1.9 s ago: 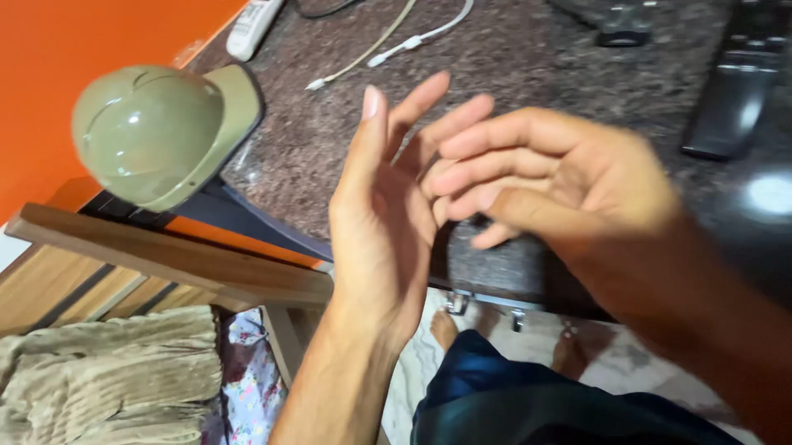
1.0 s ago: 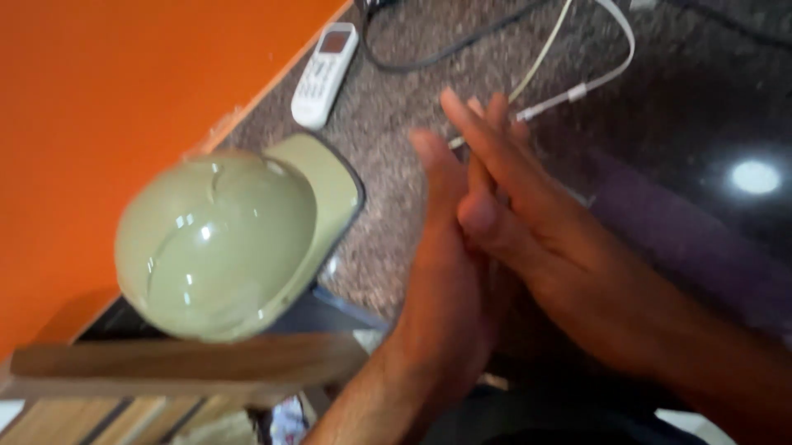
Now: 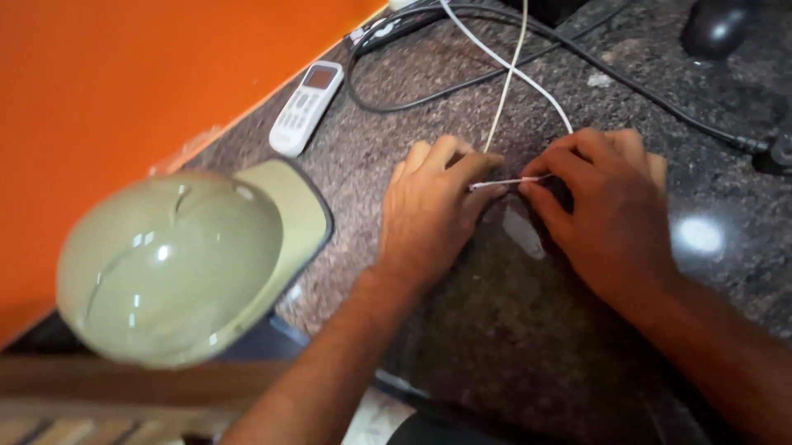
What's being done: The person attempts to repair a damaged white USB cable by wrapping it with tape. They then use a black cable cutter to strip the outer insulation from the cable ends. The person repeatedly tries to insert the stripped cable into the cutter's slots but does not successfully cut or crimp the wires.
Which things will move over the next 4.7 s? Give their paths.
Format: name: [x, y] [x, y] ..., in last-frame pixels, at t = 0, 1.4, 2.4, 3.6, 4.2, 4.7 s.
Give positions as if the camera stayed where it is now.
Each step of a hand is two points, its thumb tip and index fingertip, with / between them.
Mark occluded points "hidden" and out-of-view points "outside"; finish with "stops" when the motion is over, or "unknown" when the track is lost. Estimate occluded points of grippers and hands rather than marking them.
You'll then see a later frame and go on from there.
white USB cable: [535, 85] [603, 126] [642, 128] [619, 133] [622, 133] [626, 136]
left hand: [499, 193]/[494, 168] [505, 205]/[505, 196] [509, 206]/[490, 207] [486, 202]/[477, 206] [505, 208]/[482, 190] [506, 207]/[491, 199]
right hand: [528, 192]/[535, 179] [540, 196]/[556, 189] [543, 198]/[542, 199] [535, 204]/[531, 204] stops

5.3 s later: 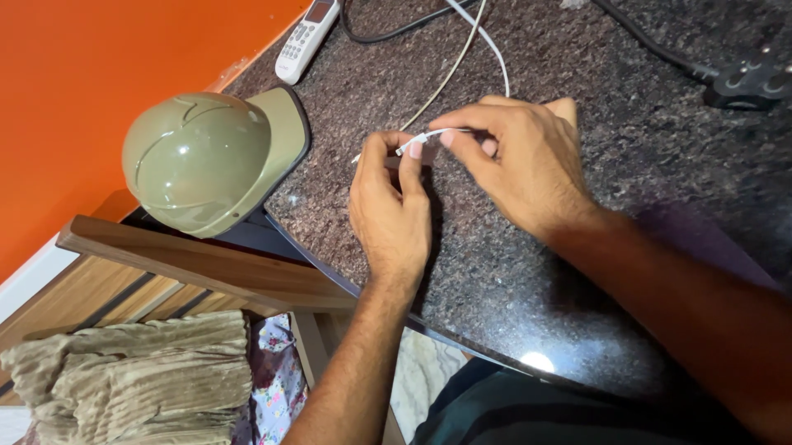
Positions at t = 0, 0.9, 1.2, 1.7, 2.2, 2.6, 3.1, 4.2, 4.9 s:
white USB cable: [504, 69] [479, 80] [478, 81] [483, 82] [468, 71] [485, 57] [475, 48] [440, 66] [435, 72]
beige USB cable: [443, 84] [443, 84] [443, 84] [443, 84] [443, 84] [439, 82] [459, 53] [419, 44] [417, 45]
left hand: [414, 147]/[409, 149] [416, 149]/[422, 140] [418, 151]/[418, 138] [421, 153]/[422, 150] [420, 152]/[421, 145] [385, 148]/[344, 95] [398, 122]/[401, 95] [377, 109]/[387, 89] [381, 113]/[380, 97]
right hand: [445, 141]/[439, 136] [433, 148]/[443, 148] [428, 150]/[435, 144] [430, 151]/[440, 149] [448, 132]/[453, 132] [464, 110]/[469, 114] [465, 108]/[474, 111] [440, 140]/[446, 138] [438, 141]/[434, 145]

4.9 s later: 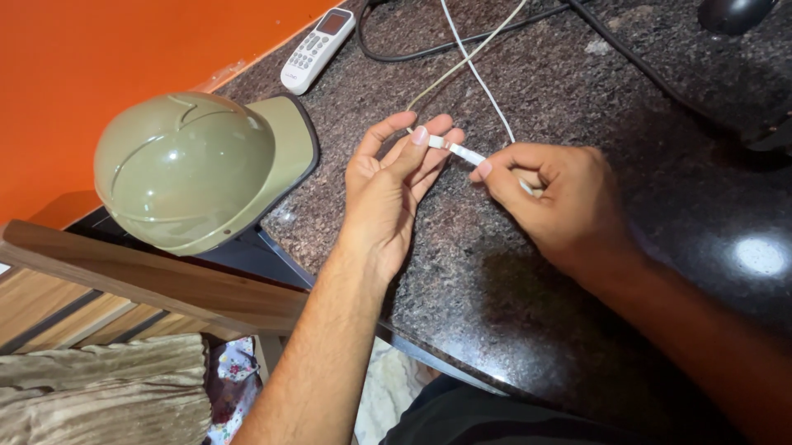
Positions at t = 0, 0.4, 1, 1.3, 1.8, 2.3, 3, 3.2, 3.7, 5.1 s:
left hand: [419, 133]/[414, 117] [423, 137]/[416, 120] [421, 134]/[416, 119] [422, 134]/[418, 118] [424, 135]/[419, 117] [424, 137]/[420, 116] [415, 128]/[411, 114] [415, 128]/[411, 114] [434, 134]/[435, 114] [464, 140]/[460, 121]
right hand: [487, 169]/[478, 173] [489, 170]/[480, 174] [488, 173]/[480, 177] [488, 176]/[482, 181] [489, 180]/[485, 185] [490, 179]/[485, 186] [498, 154]/[488, 169] [499, 154]/[488, 170] [499, 151]/[486, 169] [486, 148]/[492, 150]

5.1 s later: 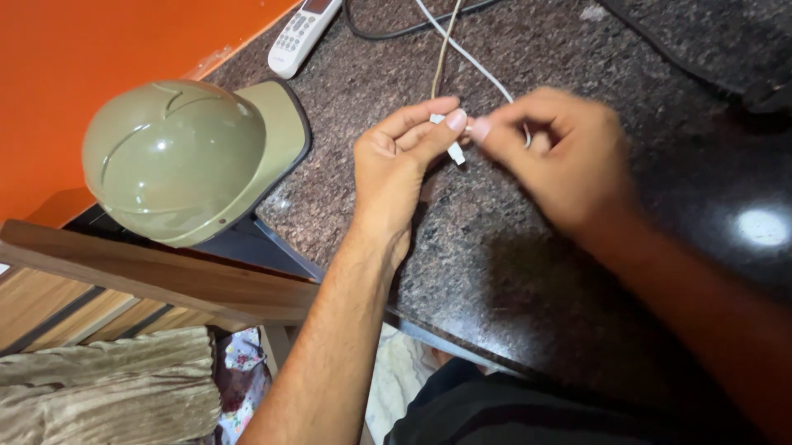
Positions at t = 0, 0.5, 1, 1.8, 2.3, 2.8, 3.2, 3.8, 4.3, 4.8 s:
white USB cable: [495, 82] [522, 112] [532, 118] [502, 80] [510, 74] [488, 64] [493, 67] [517, 69] [518, 67] [509, 67]
beige USB cable: [441, 59] [445, 78] [449, 76] [465, 63] [443, 58] [447, 51] [442, 53] [453, 53] stops
left hand: [461, 121]/[457, 102] [462, 124]/[461, 107] [464, 121]/[461, 103] [420, 100]/[442, 101] [438, 113]/[419, 93] [450, 133]/[418, 102] [445, 128]/[413, 102] [451, 125]/[417, 93] [445, 126]/[414, 95] [445, 122]/[415, 92]

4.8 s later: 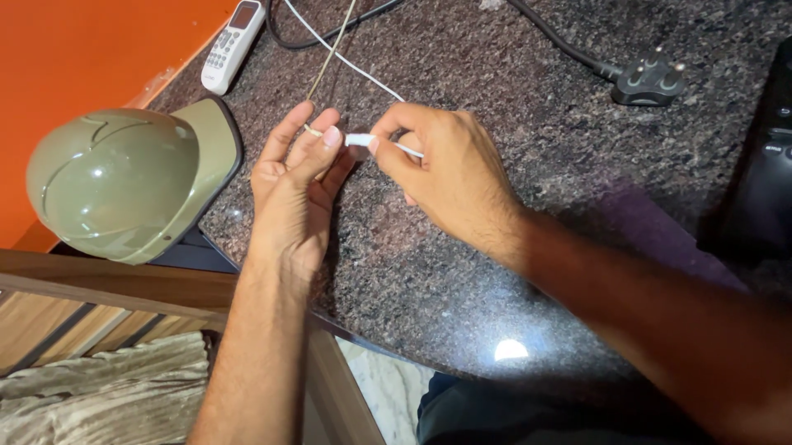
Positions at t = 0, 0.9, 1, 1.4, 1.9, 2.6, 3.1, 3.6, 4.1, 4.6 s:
white USB cable: [370, 78] [375, 78] [382, 79] [378, 73] [380, 74] [381, 76] [377, 74] [391, 85] [396, 90] [385, 93]
beige USB cable: [327, 62] [331, 58] [334, 58] [333, 59] [335, 59] [336, 60] [334, 59] [326, 74] stops
left hand: [330, 137]/[311, 106] [334, 137]/[313, 105] [334, 137]/[311, 104] [335, 134]/[314, 106] [334, 134]/[313, 106] [332, 134]/[313, 104] [334, 135]/[312, 106] [335, 133]/[316, 100] [340, 138]/[327, 103] [343, 140]/[331, 108]
right hand: [380, 145]/[381, 147] [374, 147]/[376, 144] [374, 158]/[379, 157] [382, 138]/[381, 138] [376, 143]/[385, 145] [378, 146]/[384, 146] [388, 145]/[389, 146] [381, 143]/[384, 141] [389, 144]/[390, 147] [393, 152]/[396, 150]

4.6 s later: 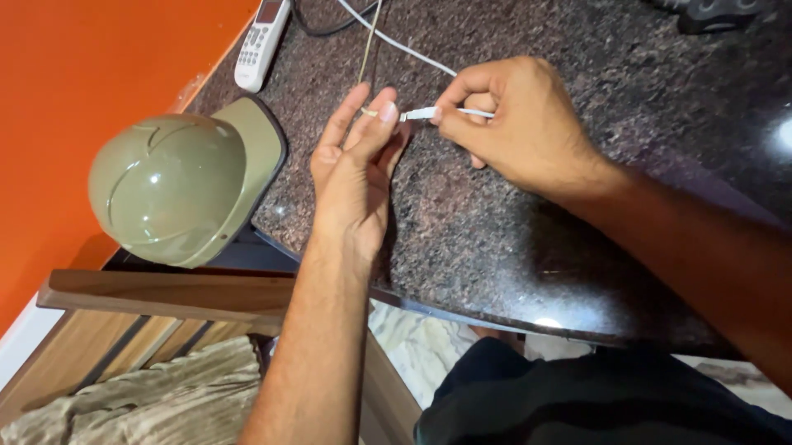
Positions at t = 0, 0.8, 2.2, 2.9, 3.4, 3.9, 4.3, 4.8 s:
beige USB cable: [366, 56] [358, 72] [363, 67] stops

